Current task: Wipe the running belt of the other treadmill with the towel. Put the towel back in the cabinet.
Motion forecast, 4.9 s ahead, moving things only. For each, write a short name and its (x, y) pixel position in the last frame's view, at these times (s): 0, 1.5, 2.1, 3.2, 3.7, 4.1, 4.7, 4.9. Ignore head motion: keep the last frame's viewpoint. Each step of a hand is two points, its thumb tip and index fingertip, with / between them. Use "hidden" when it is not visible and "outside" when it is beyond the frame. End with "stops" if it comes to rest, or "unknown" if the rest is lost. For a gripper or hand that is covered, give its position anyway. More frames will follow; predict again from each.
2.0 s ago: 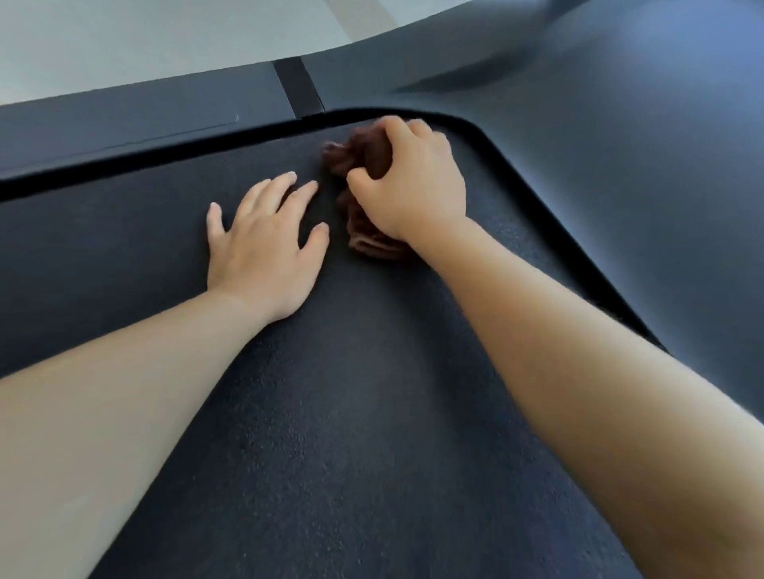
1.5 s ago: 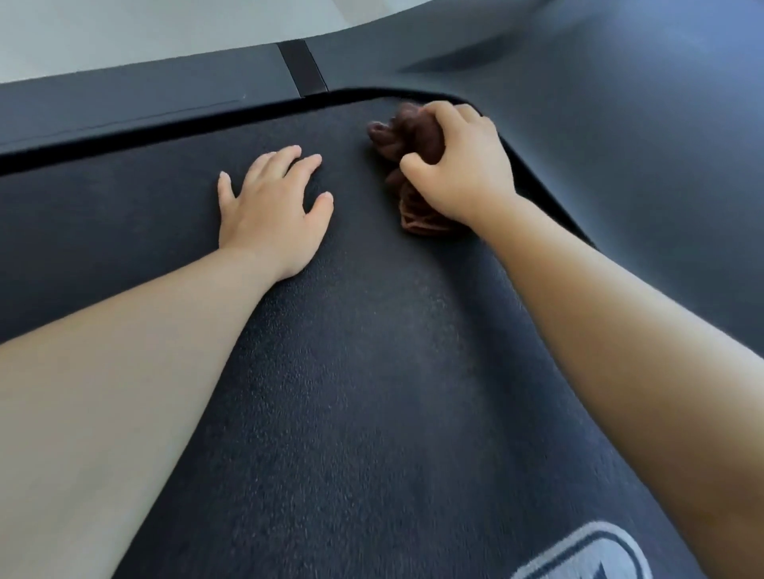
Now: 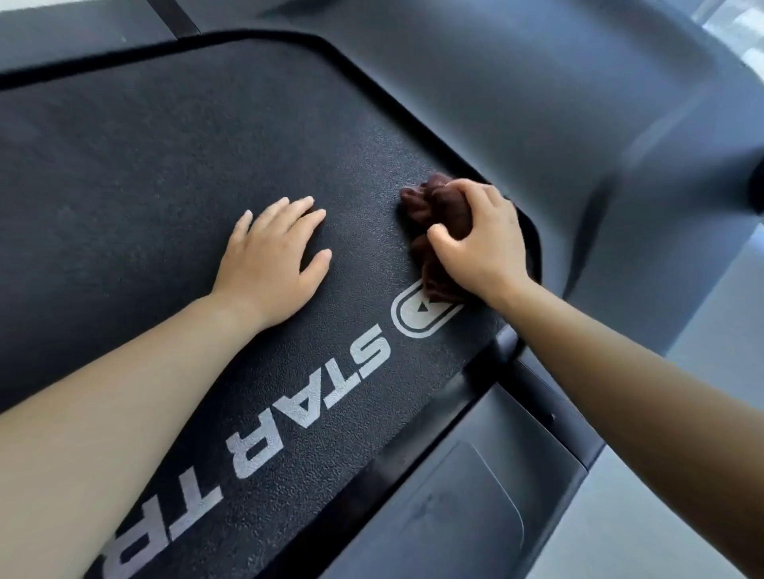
brown towel: (437, 229) (215, 488) (80, 565) hidden hidden hidden hidden hidden
left hand: (326, 249)/(321, 208) (104, 485)/(101, 406) outside unknown
right hand: (433, 226)/(443, 191) (203, 519)/(195, 430) outside/(37, 499) unknown

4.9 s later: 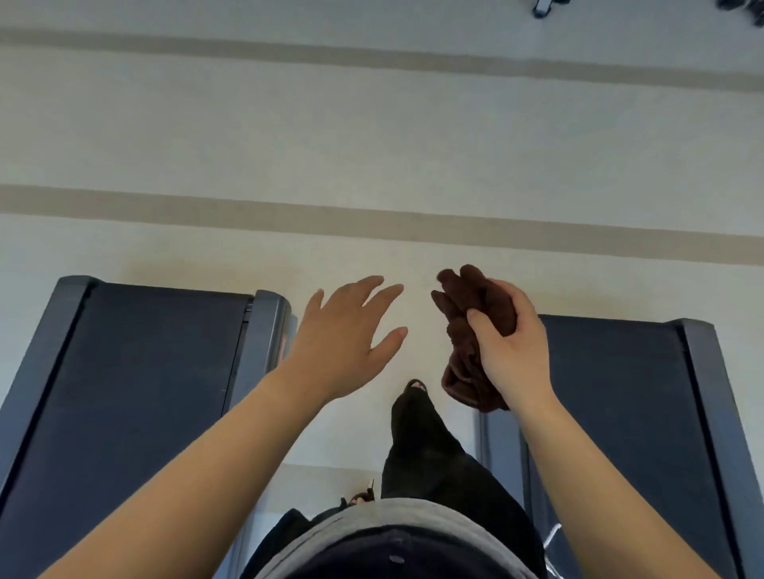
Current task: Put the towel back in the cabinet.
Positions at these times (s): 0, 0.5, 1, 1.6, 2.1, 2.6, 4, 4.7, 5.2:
brown towel: (473, 337) (372, 86) outside outside outside outside outside outside outside
left hand: (402, 325)/(399, 281) (280, 104)/(260, 89) outside outside outside outside outside outside outside
right hand: (475, 310)/(479, 282) (361, 62)/(357, 43) outside outside outside outside outside outside outside

